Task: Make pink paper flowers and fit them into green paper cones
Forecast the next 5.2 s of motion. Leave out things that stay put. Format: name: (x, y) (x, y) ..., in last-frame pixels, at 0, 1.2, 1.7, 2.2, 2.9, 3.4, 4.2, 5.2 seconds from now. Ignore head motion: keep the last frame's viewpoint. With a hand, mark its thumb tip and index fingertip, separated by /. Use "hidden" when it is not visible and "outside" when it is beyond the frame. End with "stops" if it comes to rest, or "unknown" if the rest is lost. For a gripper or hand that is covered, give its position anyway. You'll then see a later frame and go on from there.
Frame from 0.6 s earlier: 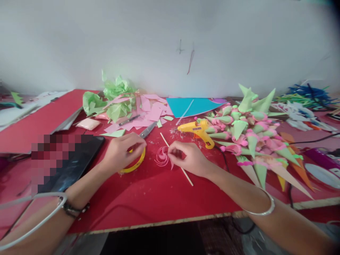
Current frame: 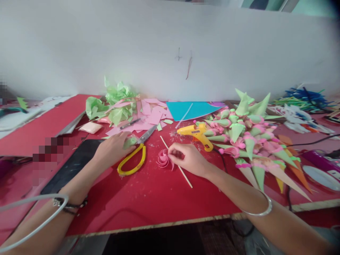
green paper cone: hidden hidden (114, 132) (113, 129) (108, 125) (167, 152) (149, 140) (132, 129)
left hand: (136, 145)/(131, 137) (119, 140)/(121, 136) (117, 133)/(118, 129) (113, 134)/(111, 140) (112, 123)/(113, 122) (167, 157)/(163, 155) (148, 146)/(146, 141) (141, 136)/(139, 136)
right hand: (170, 157)/(169, 157) (172, 153)/(171, 155) (173, 153)/(173, 154) (173, 153)/(172, 155) (173, 154)/(172, 156) (174, 159)/(171, 152) (173, 162)/(165, 158) (198, 143)/(206, 143)

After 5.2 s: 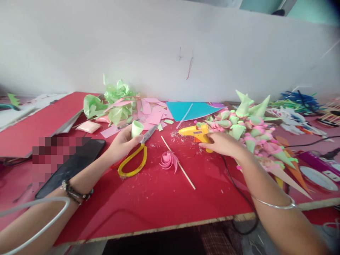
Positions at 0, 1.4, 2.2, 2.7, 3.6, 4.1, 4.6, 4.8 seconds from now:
green paper cone: (137, 130) (132, 127) (144, 137) (150, 139) (155, 142) (154, 141) (152, 142) (150, 140)
yellow hot glue gun: (197, 132) (196, 131) (196, 127) (188, 132) (186, 135) (189, 133) (189, 133) (194, 129)
left hand: (143, 137)/(140, 136) (139, 130)/(134, 137) (149, 142)/(148, 139) (150, 144)/(148, 142) (149, 146)/(151, 142) (146, 144)/(149, 141) (148, 147)/(147, 142) (149, 146)/(148, 140)
right hand: (199, 144)/(208, 144) (198, 141)/(202, 144) (188, 140)/(192, 137) (181, 146)/(183, 140) (187, 150)/(189, 149) (192, 145)/(190, 145) (188, 143)/(190, 143) (189, 143)/(191, 138)

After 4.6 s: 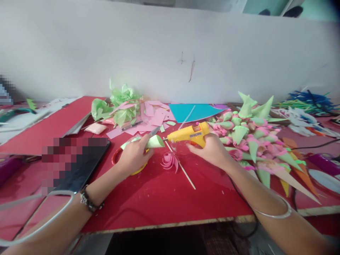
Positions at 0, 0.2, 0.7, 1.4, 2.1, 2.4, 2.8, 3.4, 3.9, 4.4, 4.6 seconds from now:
green paper cone: (155, 142) (152, 141) (153, 143) (153, 145) (156, 144) (158, 145) (159, 148) (158, 145) (155, 145) stops
left hand: (150, 148)/(150, 142) (151, 147)/(150, 141) (148, 149)/(151, 140) (149, 151)/(152, 141) (152, 150)/(154, 146) (154, 150)/(155, 147) (154, 154)/(155, 153) (153, 151)/(156, 147) (150, 151)/(154, 152) (151, 150)/(150, 153) (150, 150)/(152, 152)
right hand: (189, 144)/(191, 144) (190, 143)/(192, 139) (195, 148)/(194, 148) (195, 145)/(191, 143) (190, 145)/(192, 146) (190, 145)/(190, 145) (187, 148)/(190, 150) (192, 148)/(195, 150) (188, 146)/(189, 145) (195, 146)/(193, 146) (190, 146)/(192, 144)

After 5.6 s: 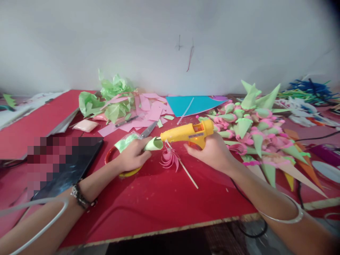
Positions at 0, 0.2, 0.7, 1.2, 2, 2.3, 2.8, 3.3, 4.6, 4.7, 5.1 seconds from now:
pink paper flower: (169, 159) (169, 159) (169, 159) (169, 159) (169, 159) (169, 159) (169, 159) (169, 159) (158, 169) (159, 174) (151, 178)
green paper cone: (153, 145) (153, 144) (151, 141) (153, 140) (147, 163) (146, 155) (146, 142) (151, 135) (151, 146) stops
yellow hot glue gun: (190, 132) (190, 134) (191, 133) (195, 129) (207, 116) (205, 117) (198, 125) stops
left hand: (147, 152)/(150, 152) (147, 152)/(149, 153) (146, 149)/(148, 150) (149, 147)/(150, 144) (149, 150)/(143, 156) (143, 145)/(137, 151) (141, 139)/(138, 139) (145, 142)/(139, 138) (166, 185)/(175, 162) (162, 189)/(175, 174) (153, 210)/(154, 196)
right hand: (188, 143)/(189, 140) (187, 143)/(189, 137) (198, 141)/(193, 134) (193, 142)/(192, 140) (201, 128)/(202, 131) (200, 127)/(203, 130) (197, 136)/(201, 138) (183, 152)/(178, 151) (165, 161)/(162, 164) (163, 164)/(160, 167) (156, 170)/(152, 172)

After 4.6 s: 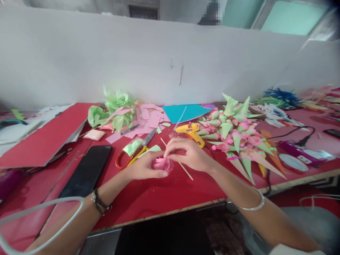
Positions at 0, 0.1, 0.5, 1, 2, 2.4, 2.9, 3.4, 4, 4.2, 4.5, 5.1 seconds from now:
pink paper flower: (162, 165) (163, 168) (158, 172) (156, 159) (165, 154) (164, 151) (165, 153) (169, 152) (167, 152) stops
left hand: (169, 175)/(174, 159) (167, 176)/(175, 167) (162, 188)/(161, 184) (165, 160)/(160, 159) (166, 160)/(165, 144) (165, 154)/(162, 150) (165, 150)/(163, 156) (165, 154)/(165, 149) (164, 151)/(164, 149) stops
right hand: (168, 157)/(166, 159) (167, 159)/(164, 161) (162, 164)/(159, 165) (161, 167)/(157, 149) (164, 152)/(163, 149) (165, 149)/(164, 148) (161, 158)/(156, 147) (164, 152)/(160, 147) (163, 155)/(160, 147) (163, 154)/(159, 146) stops

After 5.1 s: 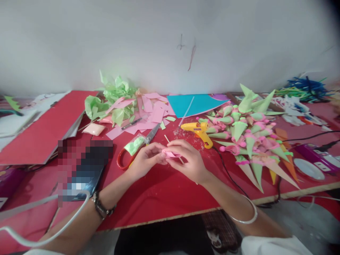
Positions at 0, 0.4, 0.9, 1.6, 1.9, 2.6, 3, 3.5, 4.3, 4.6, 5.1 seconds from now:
pink paper flower: (171, 154) (170, 156) (173, 154) (178, 144) (179, 143) (179, 144) (177, 148) (175, 150) (173, 150) (172, 152) (170, 155)
green paper cone: hidden hidden hidden (158, 149) (160, 151) (159, 150) (159, 152) (160, 153) (160, 153) (161, 153) (161, 156)
left hand: (167, 155)/(167, 152) (166, 154)/(166, 155) (164, 151)/(164, 150) (159, 153)/(154, 148) (161, 157)/(155, 149) (155, 153)/(152, 152) (155, 154)/(151, 157) (159, 156)/(155, 160) (158, 157)/(156, 159) (159, 157)/(158, 159) (159, 158)/(158, 156)
right hand: (170, 159)/(164, 152) (167, 163)/(161, 152) (170, 158)/(166, 153) (175, 146)/(174, 140) (176, 145)/(176, 139) (176, 145)/(176, 140) (174, 150)/(174, 145) (172, 152)/(171, 149) (172, 154)/(166, 146) (170, 160)/(164, 143) (170, 160)/(159, 149)

